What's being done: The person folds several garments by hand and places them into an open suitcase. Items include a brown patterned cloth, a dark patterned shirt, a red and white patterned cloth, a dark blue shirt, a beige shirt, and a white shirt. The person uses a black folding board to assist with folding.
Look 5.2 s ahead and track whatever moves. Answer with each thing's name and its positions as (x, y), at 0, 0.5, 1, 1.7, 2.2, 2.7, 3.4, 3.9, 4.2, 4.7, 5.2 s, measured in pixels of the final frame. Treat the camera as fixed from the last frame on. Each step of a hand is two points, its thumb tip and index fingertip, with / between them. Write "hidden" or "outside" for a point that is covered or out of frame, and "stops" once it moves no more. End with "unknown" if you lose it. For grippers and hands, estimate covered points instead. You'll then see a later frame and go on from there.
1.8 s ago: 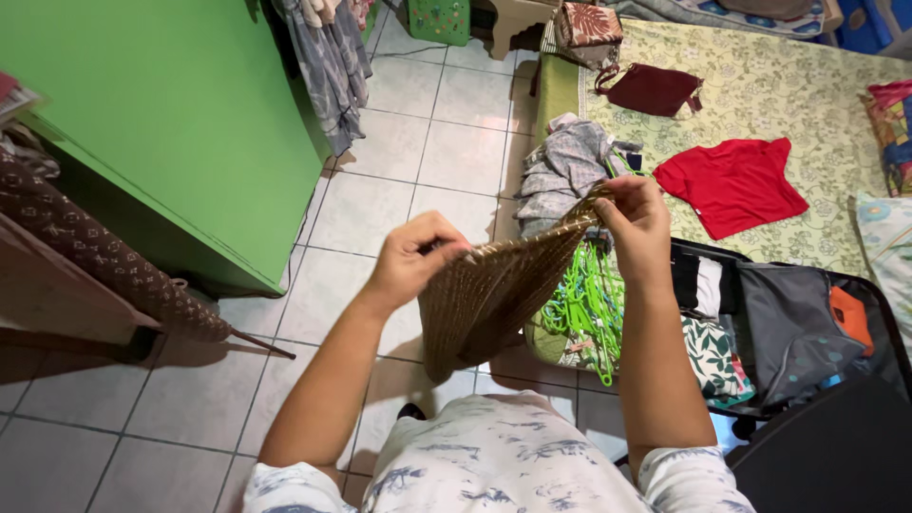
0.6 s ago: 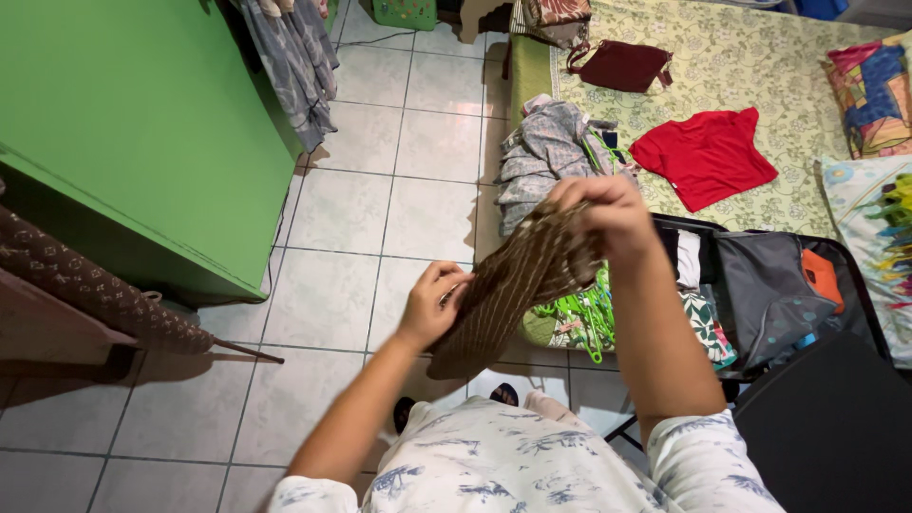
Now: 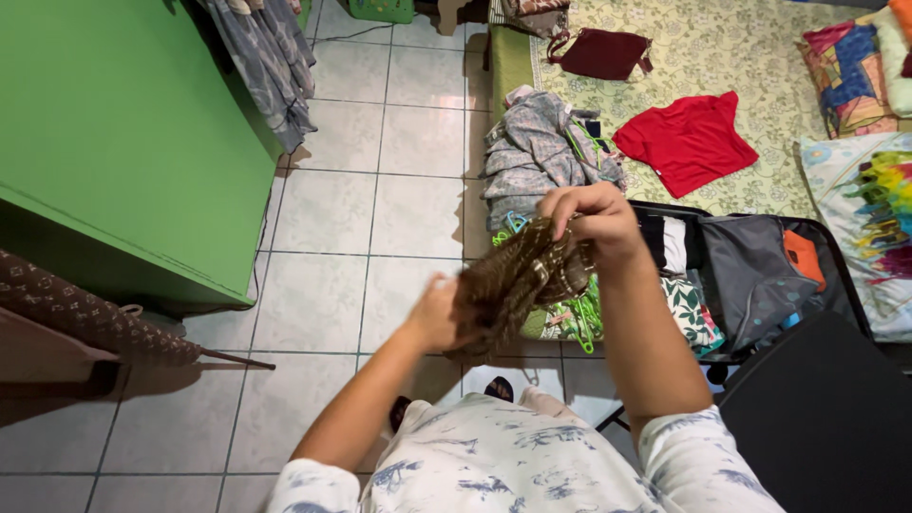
brown patterned cloth: (516, 282) (521, 270) (525, 257) (520, 272) (450, 280) (464, 280) (470, 279) (473, 292) (496, 282) (619, 274) (795, 363)
left hand: (485, 332)/(484, 311) (496, 327)/(504, 296) (440, 307)/(439, 294) (424, 272)/(431, 265) (376, 225)/(372, 215) (422, 267)/(425, 251) (413, 276)/(420, 266) (419, 276)/(419, 246) (430, 266)/(429, 251) (595, 296)/(594, 268) (861, 461)/(864, 410)
right hand: (573, 237)/(561, 237) (561, 237)/(548, 234) (640, 207)/(637, 210) (635, 181)/(624, 170) (508, 266)/(497, 259) (528, 238)/(525, 234) (531, 277)/(522, 265) (544, 286)/(536, 266) (573, 268)/(570, 256) (722, 239)/(712, 241) outside

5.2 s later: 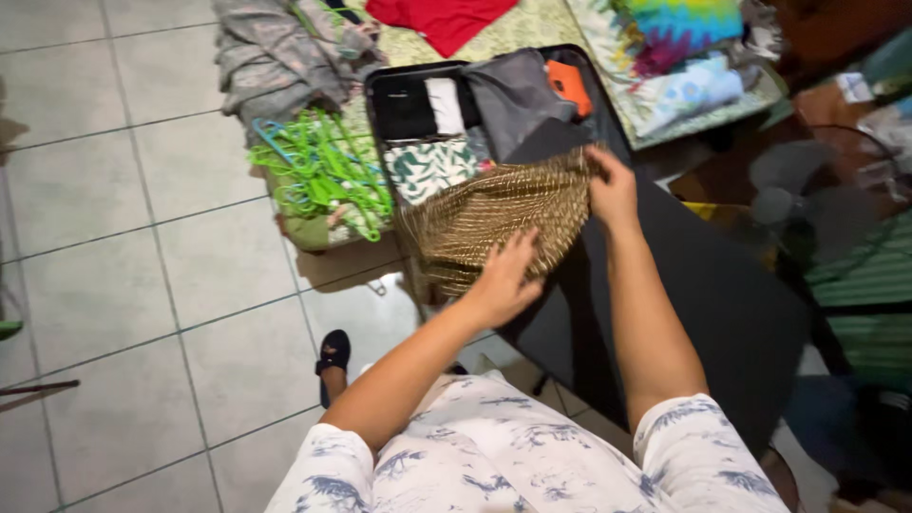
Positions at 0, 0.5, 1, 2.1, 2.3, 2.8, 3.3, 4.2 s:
brown patterned cloth: (496, 217) (545, 247) (589, 264) (607, 257) (603, 253) (601, 233) (589, 238) (580, 264)
left hand: (541, 286)/(536, 240) (650, 358)/(650, 330) (560, 231)/(544, 190) (576, 224)/(566, 211) (551, 194)/(546, 175) (552, 246)/(562, 217) (444, 257)/(452, 248) (563, 328)/(576, 302)
right hand: (595, 179)/(587, 149) (690, 264)/(694, 238) (686, 261)/(685, 246) (692, 250)/(695, 243) (681, 238)/(685, 232) (634, 273)/(645, 253) (601, 321)/(597, 311) (697, 320)/(691, 303)

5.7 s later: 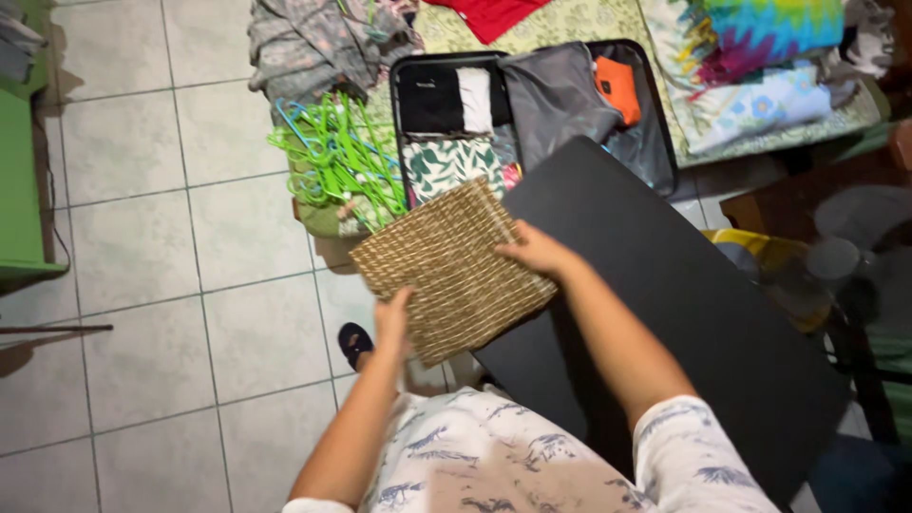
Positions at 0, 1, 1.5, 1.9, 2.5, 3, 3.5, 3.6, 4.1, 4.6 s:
brown patterned cloth: (453, 271) (424, 117) (422, 117) (434, 131) (437, 109) (435, 121) stops
grey garment with orange pattern: (325, 43) (325, 43) (325, 43) (325, 43) (325, 43) (309, 56) outside outside (35, 34) (1, 112)
green plastic hanger: outside outside outside outside outside (344, 15) outside outside outside outside
teal clothespin: (351, 40) (351, 40) (351, 40) (351, 40) (351, 40) (274, 33) (168, 22) (129, 16) outside outside
left hand: (409, 287)/(402, 278) (367, 95)/(372, 90) (403, 102)/(394, 51) (393, 112)/(398, 74) (380, 106)/(373, 79) (265, 78)/(262, 67) outside outside outside outside
right hand: (497, 249)/(498, 232) (473, 100)/(460, 78) (422, 96)/(440, 67) (411, 94)/(435, 81) (389, 109)/(404, 99) (347, 23)/(357, 37) (141, 7)/(145, 0) outside outside outside

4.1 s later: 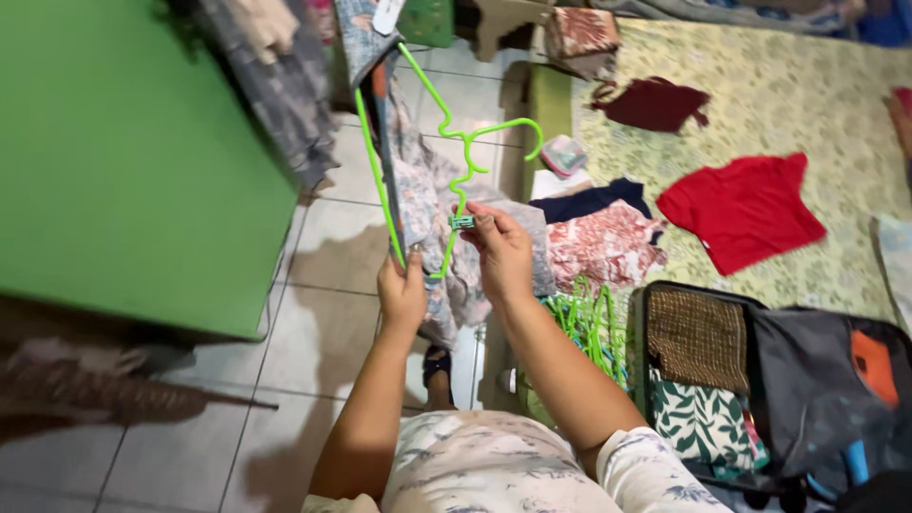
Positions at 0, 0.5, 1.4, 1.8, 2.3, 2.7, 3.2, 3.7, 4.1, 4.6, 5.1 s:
grey garment with orange pattern: (435, 214) (381, 278) (381, 388) (391, 397) (384, 434) (378, 417) (408, 362) (451, 359) (424, 389) (404, 408) (413, 443)
green plastic hanger: (428, 160) (421, 226) (439, 393) (474, 360) (473, 463) (479, 450) (593, 355) (593, 357) (601, 383) stops
white clothespin: (388, 14) (386, 146) (380, 326) (385, 321) (456, 379) (463, 384) (573, 321) (590, 305) (598, 307) stops
teal clothespin: (462, 222) (457, 265) (513, 423) (537, 368) (560, 435) (584, 508) hidden hidden hidden hidden hidden
left hand: (417, 254)/(414, 241) (415, 341)/(413, 341) (347, 331)/(337, 304) (368, 362)/(377, 351) (362, 416)/(369, 407) (355, 398)/(361, 392) (356, 321)/(367, 313) (431, 328)/(437, 319) (394, 377)/(401, 364) (362, 441)/(344, 378) (354, 402)/(363, 417)
right hand: (484, 214)/(471, 206) (447, 254)/(457, 235) (512, 429)/(503, 399) (553, 389)/(574, 355) (440, 384)/(435, 371) (486, 433)/(495, 399) (630, 388)/(628, 381) (582, 355)/(612, 350) (454, 378)/(465, 358) (439, 383)/(418, 391) (429, 480)/(438, 468)

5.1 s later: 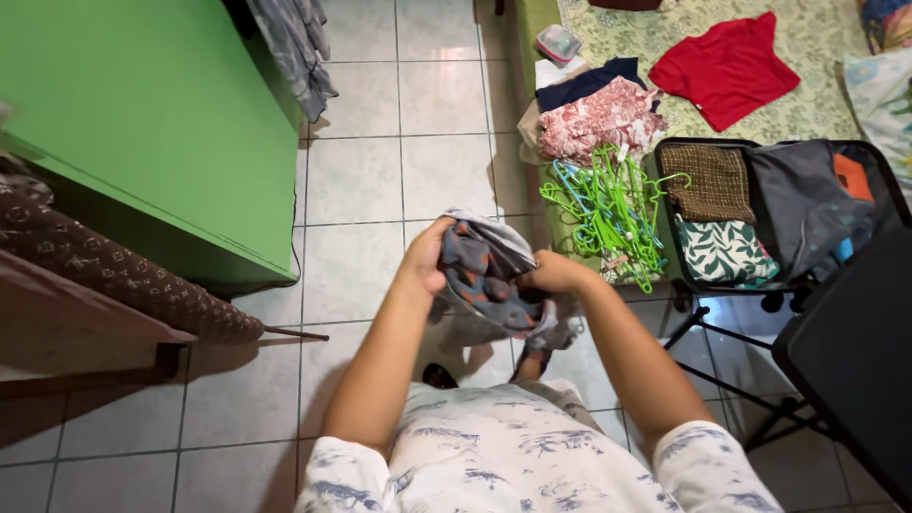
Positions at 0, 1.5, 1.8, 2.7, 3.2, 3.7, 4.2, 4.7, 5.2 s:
grey garment with orange pattern: (492, 278) (502, 249) (541, 244) (517, 158) (504, 221) (544, 260) (578, 239) (580, 241) (583, 222)
left hand: (451, 220)/(462, 230) (431, 259)/(458, 250) (478, 265)/(502, 255) (453, 226)/(452, 224) (393, 221)/(394, 216) (522, 169)/(550, 189) (556, 160)/(570, 156) (532, 257)/(518, 231) (499, 221)/(483, 205)
right hand: (519, 287)/(522, 284) (530, 253)/(513, 246) (528, 248)/(513, 233) (591, 173)/(589, 170) (586, 173)/(586, 149) (591, 209)/(586, 177) (706, 196)/(714, 161) (679, 203)/(655, 181) (733, 142)/(724, 138)

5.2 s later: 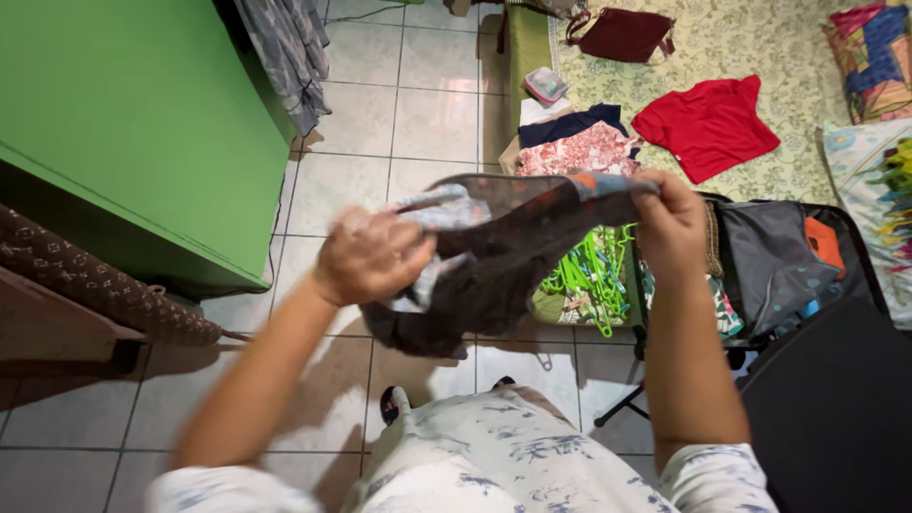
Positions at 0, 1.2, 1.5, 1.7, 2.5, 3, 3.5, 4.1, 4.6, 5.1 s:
grey garment with orange pattern: (492, 256) (483, 293) (507, 282) (483, 292) (466, 284) (514, 303) (523, 302) (527, 256) (464, 277) (478, 298)
left hand: (415, 247)/(396, 229) (486, 281)/(493, 278) (486, 286)/(494, 281) (481, 271)/(484, 262) (338, 234)/(294, 221) (460, 287)/(459, 264) (420, 293)/(416, 286) (374, 177)/(371, 145) (355, 198)/(361, 176) (481, 224)/(501, 206)
right hand: (636, 195)/(627, 190) (513, 267)/(500, 258) (581, 209)/(568, 207) (547, 241)/(545, 222) (598, 264)/(598, 251) (582, 276)/(584, 274) (619, 256)/(619, 258) (721, 190)/(712, 187) (579, 257)/(572, 252) (498, 241)/(497, 230)

